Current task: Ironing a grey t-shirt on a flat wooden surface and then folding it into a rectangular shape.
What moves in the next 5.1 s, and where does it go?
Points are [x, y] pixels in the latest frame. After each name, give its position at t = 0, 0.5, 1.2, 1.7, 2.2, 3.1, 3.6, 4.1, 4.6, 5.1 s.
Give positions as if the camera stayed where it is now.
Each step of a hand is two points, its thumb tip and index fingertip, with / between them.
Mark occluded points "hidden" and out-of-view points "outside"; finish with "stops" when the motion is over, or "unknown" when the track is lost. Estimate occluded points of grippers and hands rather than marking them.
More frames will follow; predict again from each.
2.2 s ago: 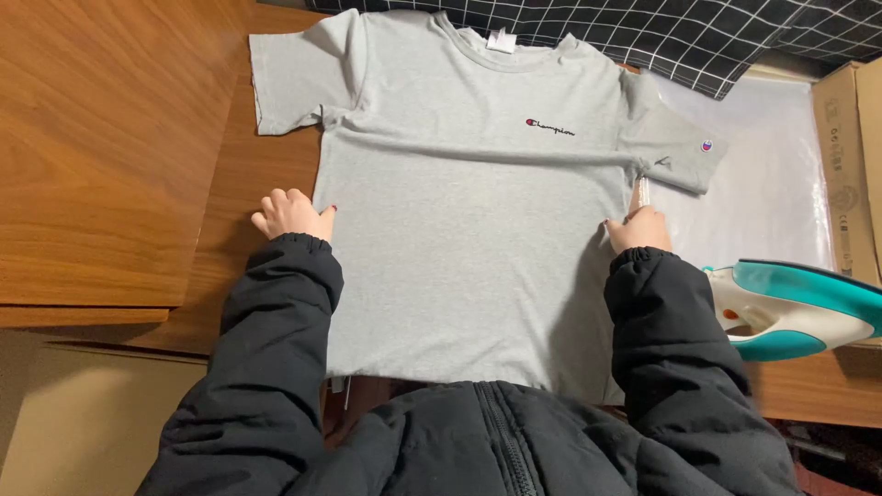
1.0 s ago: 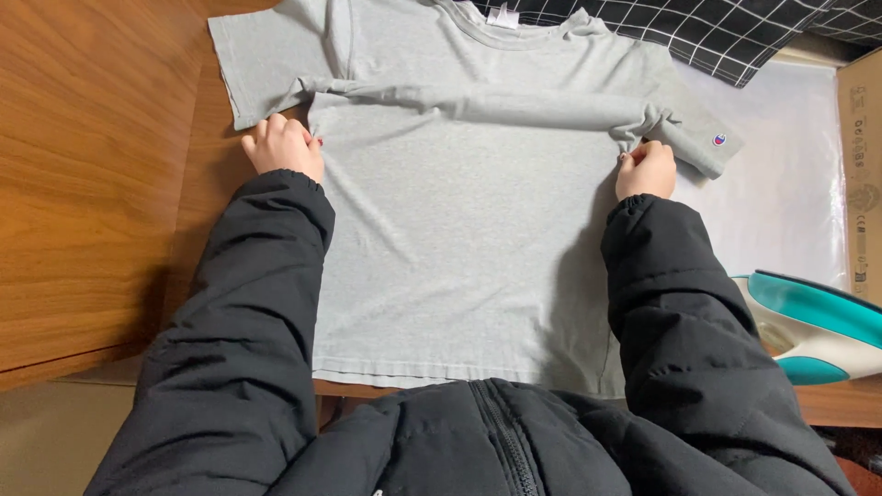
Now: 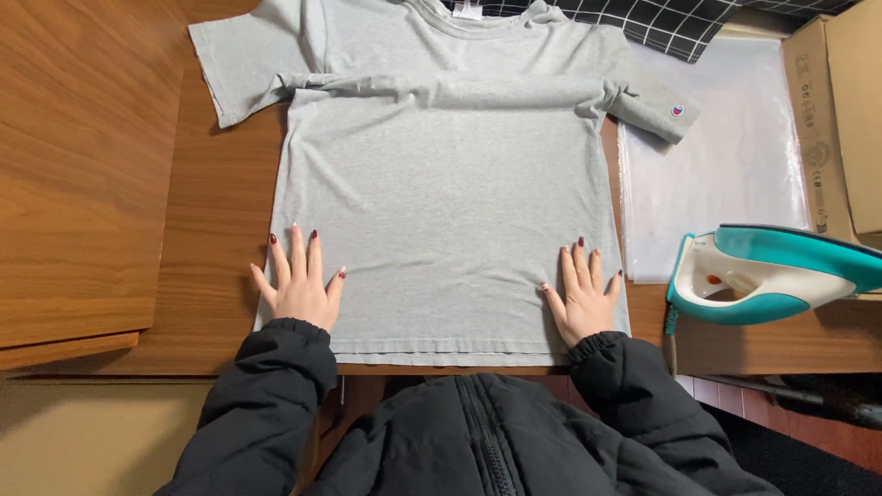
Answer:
teal and white iron: [769, 276] [769, 276] [755, 274] [758, 286] [611, 242] [622, 313] [610, 280] [612, 292] [622, 323] [598, 245]
left hand: [343, 273]/[315, 239] [418, 269]/[401, 229] [541, 239]/[538, 201] [544, 237]/[540, 199] [544, 236]/[540, 200] [540, 233]/[540, 198] [540, 233]/[540, 199] [521, 236]/[515, 199] [509, 239]/[501, 198] [511, 238]/[502, 200]
right hand: [545, 287]/[563, 249] [551, 297]/[567, 263] [707, 286]/[716, 296] [796, 302]/[790, 320] [646, 200]/[646, 223] [636, 278]/[641, 299] [629, 237]/[633, 254] [629, 254]/[632, 273] [633, 295]/[641, 314] [615, 201]/[618, 218]

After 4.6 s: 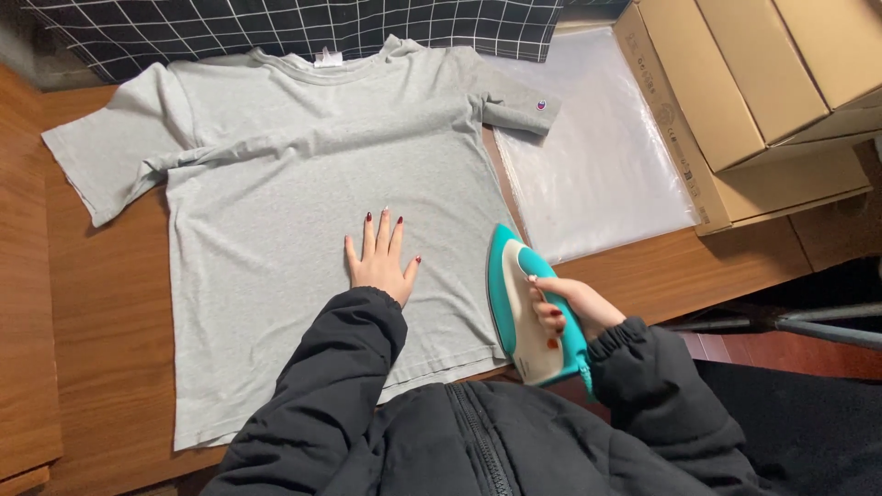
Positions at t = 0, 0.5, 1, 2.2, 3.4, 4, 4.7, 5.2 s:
teal and white iron: [533, 307] [496, 242] [529, 302] [495, 241] [536, 316] [507, 271] [485, 259] [470, 264]
left hand: [418, 258]/[400, 223] [419, 257]/[401, 223] [418, 257]/[401, 223] [419, 257]/[402, 223] [419, 257]/[402, 223] [420, 257]/[402, 223] [419, 257]/[402, 223] [423, 242]/[417, 235]
right hand: [530, 280]/[541, 296] [492, 200]/[500, 215] [523, 271]/[531, 287] [491, 199]/[497, 215] [536, 290]/[540, 306] [502, 235]/[510, 249] [478, 220]/[486, 236] [496, 197]/[495, 212]

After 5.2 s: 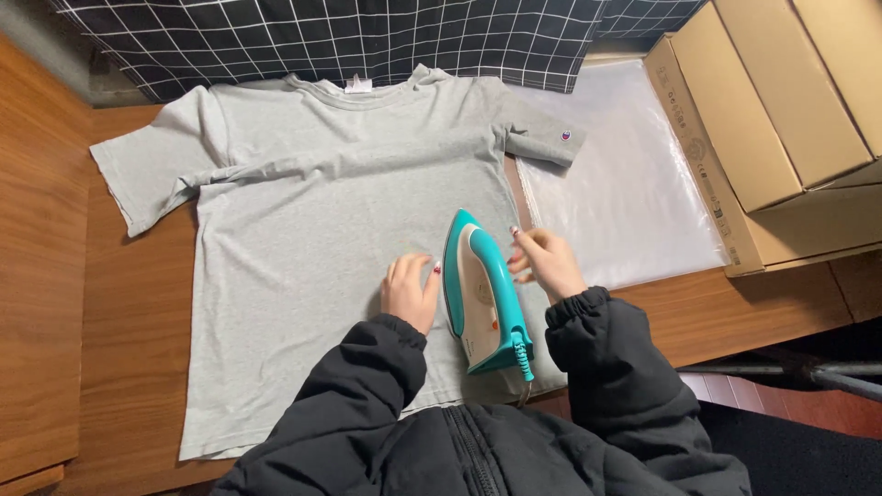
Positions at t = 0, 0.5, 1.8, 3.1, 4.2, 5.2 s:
teal and white iron: [482, 293] [480, 286] [440, 279] [273, 322] [193, 361] [195, 376]
left hand: [437, 269]/[432, 261] [503, 243]/[522, 266] [468, 244]/[465, 265] [261, 271]/[264, 300] [174, 306]/[183, 335] [196, 325]/[199, 355]
right hand: [513, 229]/[511, 243] [495, 233]/[496, 206] [492, 228]/[495, 202] [409, 235]/[416, 205] [343, 247]/[352, 213] [262, 256]/[259, 220]

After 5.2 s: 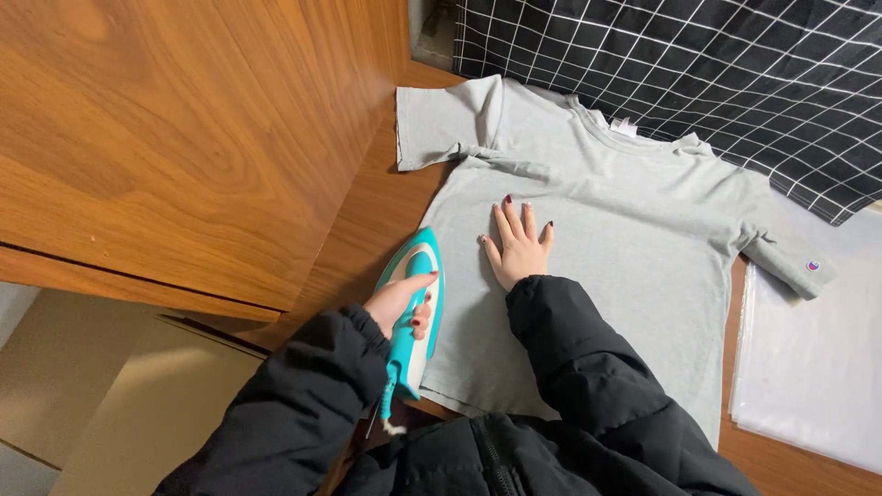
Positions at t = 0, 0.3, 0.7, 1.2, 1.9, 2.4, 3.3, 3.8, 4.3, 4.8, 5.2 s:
teal and white iron: [412, 310] [434, 278] [387, 350] [433, 277] [408, 319] [390, 345] [409, 327] [442, 312] [407, 342] [458, 301] [411, 345]
left hand: [442, 274]/[428, 297] [457, 233]/[448, 254] [414, 318]/[398, 342] [460, 231]/[450, 252] [437, 287]/[425, 308] [416, 298]/[402, 325] [434, 283]/[420, 309] [471, 270]/[457, 293] [433, 301]/[417, 326] [484, 256]/[472, 279] [439, 306]/[425, 332]
right hand: [483, 238]/[495, 207] [484, 236]/[495, 206] [484, 237]/[495, 207] [484, 236]/[494, 204] [483, 237]/[495, 205] [485, 237]/[495, 206] [514, 274]/[531, 243] stops

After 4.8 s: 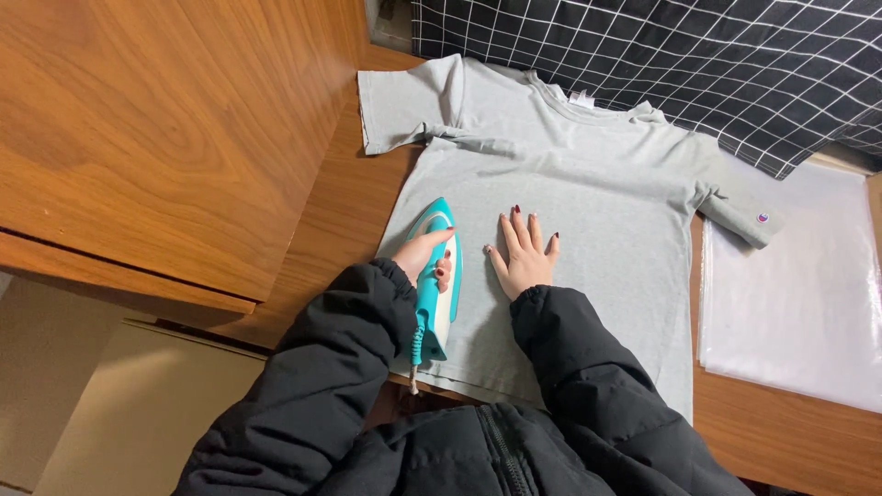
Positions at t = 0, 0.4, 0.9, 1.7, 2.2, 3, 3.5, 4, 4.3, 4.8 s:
teal and white iron: [434, 278] [390, 324] [448, 284] [438, 296] [474, 306] [493, 309] [591, 348] [568, 329] [652, 372] [620, 331]
left hand: [456, 232]/[446, 255] [415, 283]/[403, 311] [465, 234]/[466, 264] [404, 266]/[403, 235] [407, 264]/[407, 232] [438, 259]/[431, 225] [444, 260]/[431, 228] [482, 266]/[475, 231] [481, 266]/[473, 232] [551, 274]/[545, 238]
right hand: [488, 247]/[502, 216] [489, 249]/[503, 218] [489, 247]/[502, 218] [426, 261]/[424, 284] [474, 267]/[482, 281] [489, 279]/[500, 290] [592, 322]/[603, 335] [565, 303]/[578, 314] [664, 349]/[678, 361] [620, 298]/[631, 312]

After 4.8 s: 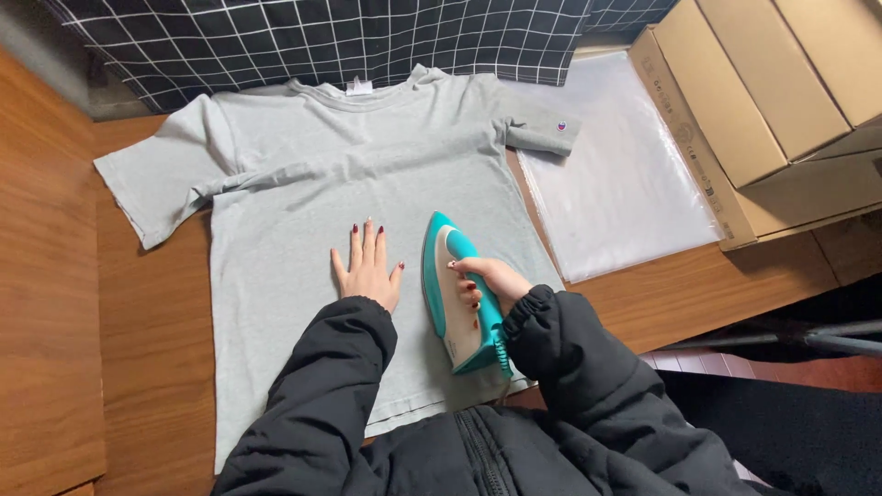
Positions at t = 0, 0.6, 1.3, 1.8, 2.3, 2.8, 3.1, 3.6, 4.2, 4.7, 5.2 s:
teal and white iron: [463, 296] [523, 292] [561, 316] [527, 262] [561, 306] [553, 300] [583, 342] [550, 305] [548, 332] [572, 341] [570, 338]
left hand: [401, 265]/[381, 233] [428, 246]/[411, 216] [448, 240]/[438, 209] [448, 239]/[438, 209] [447, 239]/[437, 209] [448, 240]/[438, 209] [449, 240]/[439, 208] [448, 242]/[438, 210] [431, 281]/[418, 245] [417, 293]/[402, 256] [417, 293]/[404, 257]
right hand: [450, 266]/[464, 274] [514, 273]/[529, 282] [554, 302]/[569, 312] [522, 232]/[535, 241] [558, 288]/[571, 297] [548, 277]/[560, 288] [580, 329]/[591, 339] [544, 285]/[555, 295] [539, 310]/[549, 323] [570, 320]/[579, 331] [567, 316]/[579, 332]

